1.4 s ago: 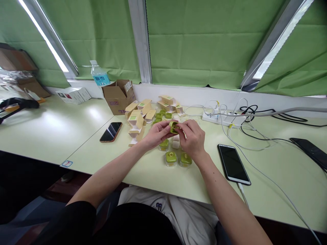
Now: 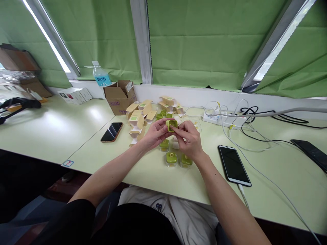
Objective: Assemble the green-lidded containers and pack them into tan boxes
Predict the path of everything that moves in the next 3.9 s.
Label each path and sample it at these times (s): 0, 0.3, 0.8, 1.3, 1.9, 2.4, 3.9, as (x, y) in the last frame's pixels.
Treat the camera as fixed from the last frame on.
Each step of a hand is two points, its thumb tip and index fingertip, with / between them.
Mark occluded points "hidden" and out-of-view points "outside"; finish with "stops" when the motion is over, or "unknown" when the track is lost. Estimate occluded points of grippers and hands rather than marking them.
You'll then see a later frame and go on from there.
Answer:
green lid: (172, 125) (172, 126) (166, 119) (165, 118) (170, 122) (173, 127) (173, 126)
pale pink cylindrical insert: hidden hidden (186, 147) (186, 146) (185, 126) (180, 128) (178, 126)
left hand: (168, 126)/(173, 120) (169, 128)/(173, 122) (163, 119)/(166, 115) (163, 120)/(163, 112) (167, 122)/(169, 115) (174, 130)/(175, 121) (176, 133)/(173, 122)
right hand: (176, 130)/(166, 127) (174, 131)/(166, 130) (190, 124)/(185, 123) (187, 149)/(186, 145) (181, 128)/(184, 124) (176, 130)/(177, 126) (174, 126)/(175, 124)

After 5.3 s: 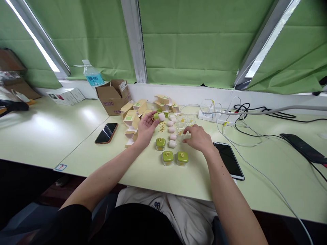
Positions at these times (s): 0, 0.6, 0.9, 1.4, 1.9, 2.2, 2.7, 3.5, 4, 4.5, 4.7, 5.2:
green lid: (157, 116) (157, 116) (160, 117) (166, 123) (170, 127) (171, 127) (172, 127) (163, 123) (189, 139) (187, 141) (187, 141) hidden
pale pink cylindrical insert: (162, 117) (162, 117) (165, 119) (170, 126) (174, 129) (174, 129) (174, 130) (163, 127) (188, 142) (187, 144) (187, 144) hidden
clear container with yellow print: (186, 138) (187, 134) (188, 123) (178, 129) (176, 130) (176, 130) (176, 131) (163, 129) (188, 143) (187, 146) (187, 146) hidden
small yellow loop handle: hidden hidden hidden (162, 122) (166, 126) (166, 126) (168, 126) (162, 121) (175, 130) (188, 139) (188, 139) hidden
left hand: (160, 119)/(156, 112) (159, 119)/(157, 112) (162, 122)/(159, 112) (167, 129)/(167, 117) (171, 133)/(171, 120) (172, 133)/(171, 121) (172, 132)/(171, 123) (164, 129)/(166, 120) (188, 144)/(193, 137) (186, 142)/(190, 132) (166, 124)/(167, 120) (154, 131)/(152, 127)
right hand: (184, 140)/(184, 135) (185, 135)/(187, 130) (182, 126)/(187, 116) (180, 122)/(174, 125) (178, 124)/(175, 128) (177, 123)/(173, 129) (176, 124)/(173, 125) (192, 118)/(192, 119) (201, 115)/(202, 117) (199, 117)/(200, 117) (196, 118)/(194, 118) (168, 129)/(163, 130)

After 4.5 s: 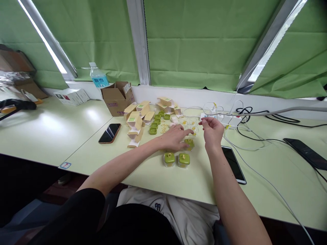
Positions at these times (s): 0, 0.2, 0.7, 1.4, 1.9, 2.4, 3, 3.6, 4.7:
green lid: (153, 131) (153, 131) (154, 129) (155, 127) (165, 124) (171, 129) (171, 132) stops
small yellow loop handle: hidden hidden hidden hidden (177, 125) (176, 128) (174, 132) stops
left hand: (188, 144)/(191, 134) (168, 126)/(169, 122) (156, 132)/(154, 128) (154, 131)/(156, 130) (165, 129)/(165, 118) (169, 134)/(174, 124) (171, 135)/(174, 125) (172, 138)/(174, 125) (173, 138)/(173, 124)
right hand: (201, 119)/(202, 119) (198, 120)/(196, 121) (170, 131)/(165, 132) (167, 131)/(164, 132) (179, 126)/(178, 124) (178, 129)/(174, 127) (179, 130)/(173, 132) (177, 130)/(172, 133) (176, 132)/(171, 130)

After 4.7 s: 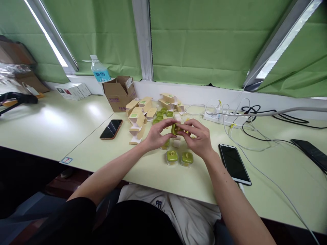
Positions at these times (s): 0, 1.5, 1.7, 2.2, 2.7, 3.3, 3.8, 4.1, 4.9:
green lid: (175, 129) (174, 129) (174, 129) (175, 127) (175, 126) (170, 120) (168, 119) (169, 120) (172, 126)
pale pink cylindrical insert: (177, 143) (177, 143) (177, 143) (177, 143) (177, 143) (177, 143) (177, 143) (176, 143) (182, 125)
small yellow loop handle: (176, 129) hidden hidden hidden hidden hidden hidden hidden (166, 125)
left hand: (177, 136)/(177, 121) (172, 133)/(175, 122) (173, 134)/(175, 123) (173, 132)/(173, 122) (174, 132)/(171, 122) (171, 127)/(167, 114) (169, 125)/(164, 112) (170, 126)/(167, 113) (174, 132)/(176, 119)
right hand: (180, 129)/(175, 128) (176, 134)/(171, 135) (175, 135)/(173, 139) (176, 132)/(171, 130) (176, 131)/(172, 130) (181, 131)/(179, 129) (178, 144)/(177, 141) (179, 145)/(178, 142) (178, 127)/(180, 123)

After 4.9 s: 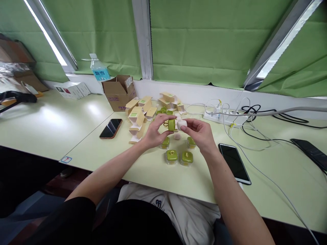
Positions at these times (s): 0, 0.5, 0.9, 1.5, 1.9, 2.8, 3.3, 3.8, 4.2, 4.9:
green lid: (172, 125) (174, 128) (175, 129) (175, 129) (174, 127) (167, 120) (165, 118) (166, 119) (168, 120) (173, 125)
pale pink cylindrical insert: (182, 125) (180, 127) (181, 128) (180, 127) (179, 126) (172, 119) (171, 117) (171, 118) (174, 120) (178, 125)
clear container with yellow print: hidden hidden hidden hidden hidden (197, 132) (199, 131) (199, 121) (189, 123) (183, 126)
small yellow loop handle: (166, 125) (169, 126) (169, 127) (169, 128) (168, 127) (162, 121) (160, 119) (160, 119) (163, 120) (167, 124)
left hand: (174, 131)/(176, 118) (176, 134)/(181, 120) (176, 134)/(180, 122) (175, 133)/(178, 121) (174, 131)/(177, 119) (169, 125)/(169, 112) (167, 123)/(167, 111) (169, 124)/(166, 111) (171, 126)/(169, 114) (174, 130)/(176, 117)
right hand: (178, 126)/(180, 122) (176, 128)/(177, 126) (176, 128)/(176, 124) (176, 126)/(176, 122) (175, 126)/(175, 122) (207, 115)/(205, 115) (201, 133)/(199, 131) (196, 122)/(205, 117) (189, 127)/(193, 115) (179, 128)/(180, 123)

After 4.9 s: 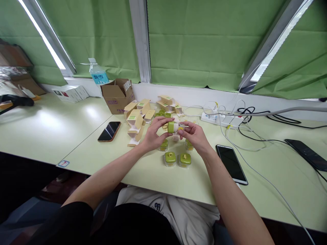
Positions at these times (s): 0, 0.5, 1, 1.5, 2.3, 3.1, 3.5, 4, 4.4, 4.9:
green lid: (171, 127) (171, 127) (173, 130) (173, 127) (201, 130) (202, 134) stops
pale pink cylindrical insert: (176, 127) (176, 127) (177, 130) (178, 128) (200, 134) (200, 137) hidden hidden hidden hidden
clear container with yellow print: (181, 128) (180, 127) (178, 130) (179, 128) (200, 135) (200, 139) hidden hidden hidden hidden
small yellow loop handle: (165, 127) (166, 127) (167, 130) (169, 125) (202, 128) (202, 132) stops
small yellow loop handle: hidden hidden hidden hidden (165, 129) (165, 129) (165, 129) (165, 129) (167, 129) (172, 130)
left hand: (172, 133)/(174, 120) (172, 133)/(174, 120) (175, 138)/(175, 122) (175, 134)/(172, 115) (156, 121)/(158, 115) (154, 124)/(159, 122) (160, 130)/(165, 130) (163, 133)/(166, 133) unknown
right hand: (176, 130)/(178, 125) (178, 129)/(179, 124) (175, 132)/(176, 126) (176, 130)/(177, 125) (201, 135)/(200, 128) (208, 135)/(205, 126) (191, 127)/(191, 131) (175, 138)/(179, 144) (175, 138)/(178, 144) (177, 134)/(172, 131)

